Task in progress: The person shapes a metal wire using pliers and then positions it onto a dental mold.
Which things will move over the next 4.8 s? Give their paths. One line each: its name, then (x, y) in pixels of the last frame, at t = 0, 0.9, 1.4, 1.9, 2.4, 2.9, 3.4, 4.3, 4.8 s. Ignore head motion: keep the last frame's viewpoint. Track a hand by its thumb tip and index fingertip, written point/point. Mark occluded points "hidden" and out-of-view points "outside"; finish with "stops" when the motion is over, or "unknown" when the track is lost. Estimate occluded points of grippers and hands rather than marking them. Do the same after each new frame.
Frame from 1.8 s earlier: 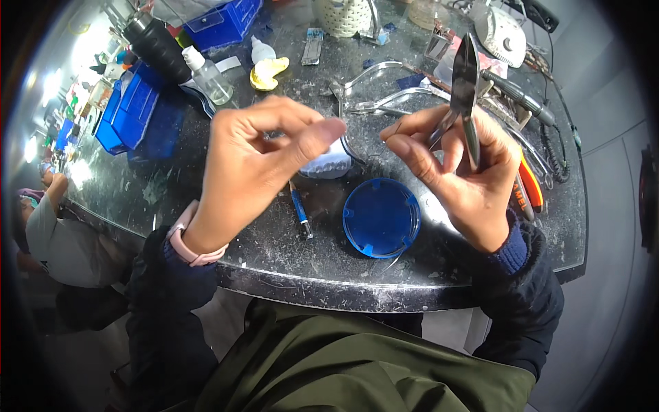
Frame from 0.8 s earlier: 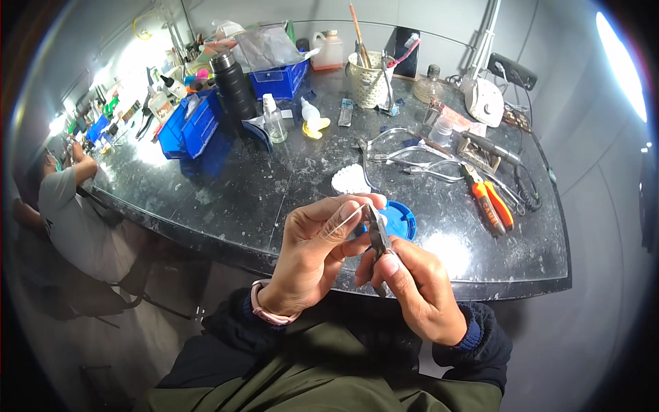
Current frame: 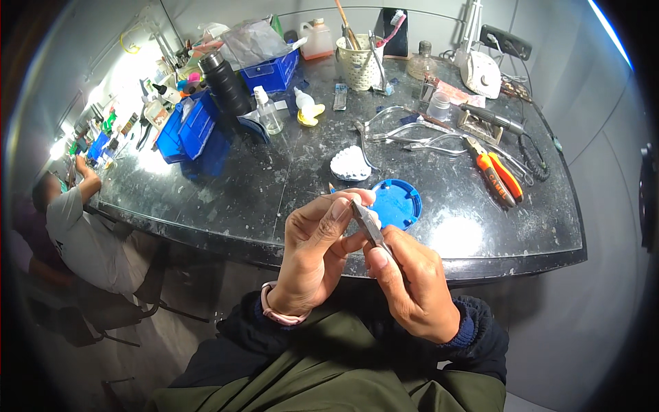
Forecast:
steel flat-nose pliers: (373, 231) (375, 247) (379, 243) (394, 286) (400, 292) (398, 306) (419, 272) (420, 279) (426, 262)
thin metal wire: (349, 208) (342, 246) (359, 221) (381, 273) (390, 271) (396, 284) (420, 247) (423, 264) (422, 251)
left hand: (333, 209)/(356, 198) (336, 232)/(357, 224) (345, 226)/(363, 221) (383, 198)/(414, 247) (418, 257)/(410, 253) (389, 269)/(388, 272) (393, 258)/(399, 239) (397, 261)/(391, 276) (405, 256)/(408, 253)
right hand: (368, 257)/(377, 260) (368, 268)/(376, 260) (373, 258)/(387, 257) (398, 299)/(392, 333) (412, 301)/(398, 338) (409, 307)/(399, 343) (432, 287)/(399, 306) (404, 294)/(391, 273) (409, 276)/(402, 259)

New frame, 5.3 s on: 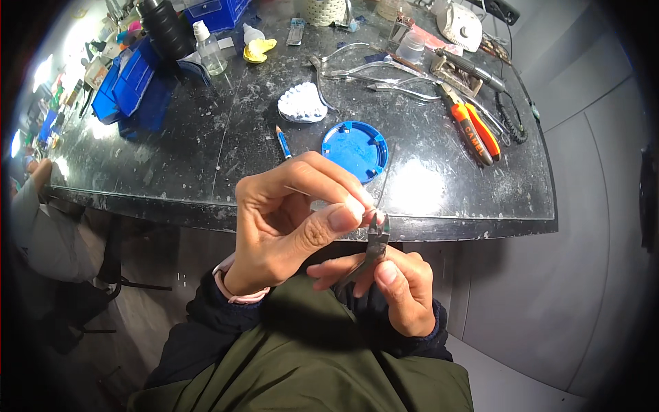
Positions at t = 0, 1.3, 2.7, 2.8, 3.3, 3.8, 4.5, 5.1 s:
steel flat-nose pliers: (376, 245) (364, 283) (416, 83) (405, 61) (366, 62) (354, 59) (353, 70) (355, 71)
thin metal wire: (378, 207) (350, 267) (342, 170) (327, 134) (308, 114) (300, 117) (302, 121) (303, 122)
left hand: (351, 217)/(348, 211) (347, 238)/(348, 252) (318, 174)/(323, 159) (301, 146)/(306, 84) (300, 142)/(316, 75) (305, 139)/(319, 79) (307, 141)/(316, 87) (315, 139)/(321, 86)
right hand: (374, 264)/(335, 268) (348, 288)/(366, 289) (361, 146)/(419, 145) (356, 113)/(407, 118) (338, 104)/(374, 105) (331, 105)/(361, 105) (329, 120)/(345, 111) (332, 125)/(347, 110)

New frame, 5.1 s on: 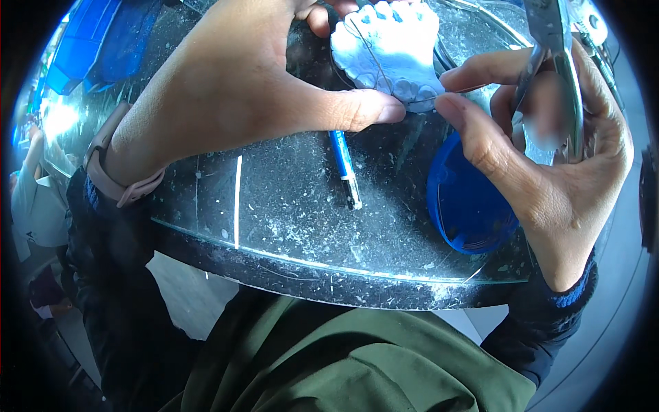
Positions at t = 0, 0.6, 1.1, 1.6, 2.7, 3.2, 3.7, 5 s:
steel flat-nose pliers: (551, 36) (543, 47) (593, 30) hidden (557, 145) stops
thin metal wire: (393, 95) (394, 95) (454, 67) (530, 44) (495, 81) stops
pale blue dental mold: (387, 54) (385, 51) (384, 54) (387, 59) (384, 78) (375, 95) (381, 110) (400, 152)
slim metal carving knife: hidden hidden hidden hidden hidden hidden (571, 44) (606, 257)
left hand: (413, 139)/(433, 12) (385, 132)/(422, 15) (408, 161)/(430, 12) (344, 118)/(366, 14) (363, 132)/(454, 31) (381, 147)/(424, 56) (400, 219)/(462, 18) (424, 207)/(448, 8)
right hand: (453, 114)/(501, 104) (460, 110)/(474, 96) (518, 67)/(524, 71) (562, 41)/(540, 48) (562, 183)/(572, 173) (552, 52)/(548, 40) (588, 47)/(590, 31) (552, 293)/(596, 256)

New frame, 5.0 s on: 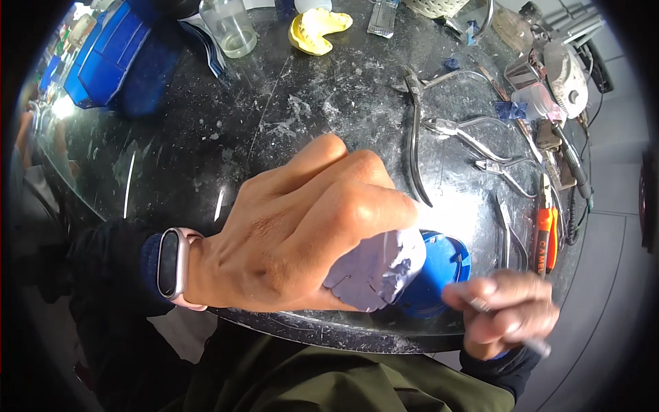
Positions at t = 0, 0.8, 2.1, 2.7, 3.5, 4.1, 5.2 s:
thin metal wire: (457, 193) (457, 193) (457, 193) (457, 193) (457, 193) (432, 178) (366, 207)
pale blue dental mold: (379, 268) (383, 280) (374, 276) (380, 275) (351, 203) (351, 184) (363, 180)
slim metal carving knife: (505, 323) (443, 329) (442, 320) (446, 323) (559, 132) (517, 149) (517, 149)
left hand: (391, 289)/(420, 210) (394, 286)/(420, 221) (397, 286)/(417, 213) (400, 278)/(413, 214) (337, 239)/(403, 181) (324, 233)/(394, 111) (360, 224)/(430, 145)
right hand: (468, 342)/(490, 324) (435, 330)/(439, 338) (438, 319)/(432, 298) (430, 319)/(442, 320) (539, 147)/(545, 172) (449, 198)/(455, 187) (396, 228)/(400, 215)

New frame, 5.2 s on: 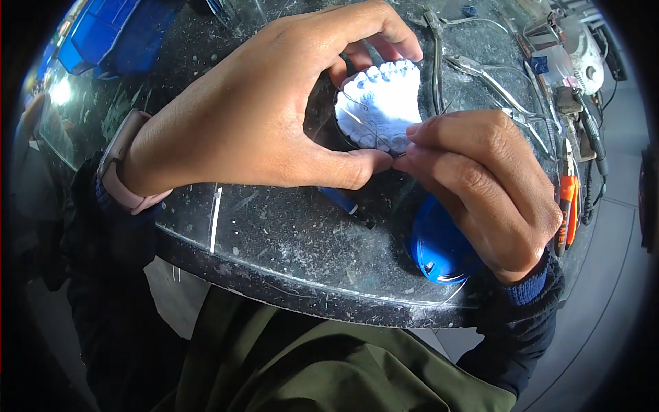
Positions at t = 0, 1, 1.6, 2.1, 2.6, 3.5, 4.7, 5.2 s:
thin metal wire: (381, 144) (391, 160) (386, 159) (383, 159) (393, 155) (416, 143) (426, 149) (431, 161)
pale blue dental mold: (379, 106) (378, 114) (376, 113) (378, 113) (371, 109) (383, 105) (406, 99) (411, 96)
left hand: (375, 163)/(458, 69) (345, 164)/(417, 64) (345, 163)/(417, 61) (345, 156)/(414, 59) (357, 163)/(407, 57) (400, 168)/(407, 88) (399, 171)/(422, 55) (397, 188)/(423, 31)
right hand: (416, 173)/(423, 153) (439, 152)/(437, 144) (435, 159)/(436, 148) (428, 171)/(442, 157) (414, 172)/(449, 113) (434, 180)/(426, 155) (446, 183)/(484, 163) (441, 202)/(494, 143)

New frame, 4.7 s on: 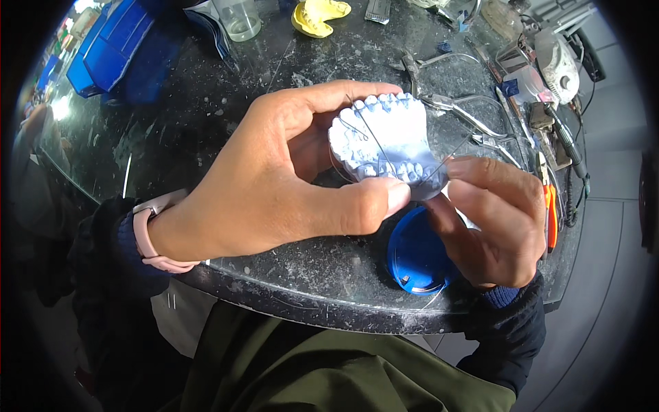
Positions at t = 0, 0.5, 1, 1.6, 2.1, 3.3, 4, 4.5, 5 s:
thin metal wire: (399, 180) (401, 190) (405, 202) (398, 193) (393, 197) (393, 201) (404, 201) (409, 211) (416, 228)
pale blue dental mold: (385, 142) (388, 140) (389, 142) (383, 147) (382, 151) (381, 153) (373, 158) stops
left hand: (380, 198)/(399, 101) (379, 210)/(398, 81) (366, 216)/(396, 70) (377, 208)/(391, 92) (375, 209)/(389, 101) (366, 216)/(387, 97) (359, 219)/(387, 108) (349, 210)/(387, 200) (396, 237)/(402, 215)
right hand: (422, 205)/(445, 187) (417, 220)/(456, 170) (412, 220)/(444, 173) (448, 197)/(443, 164) (451, 189)/(438, 173) (404, 219)/(427, 176) (459, 182)/(441, 179) (448, 177)/(429, 190) (509, 223)/(531, 227)

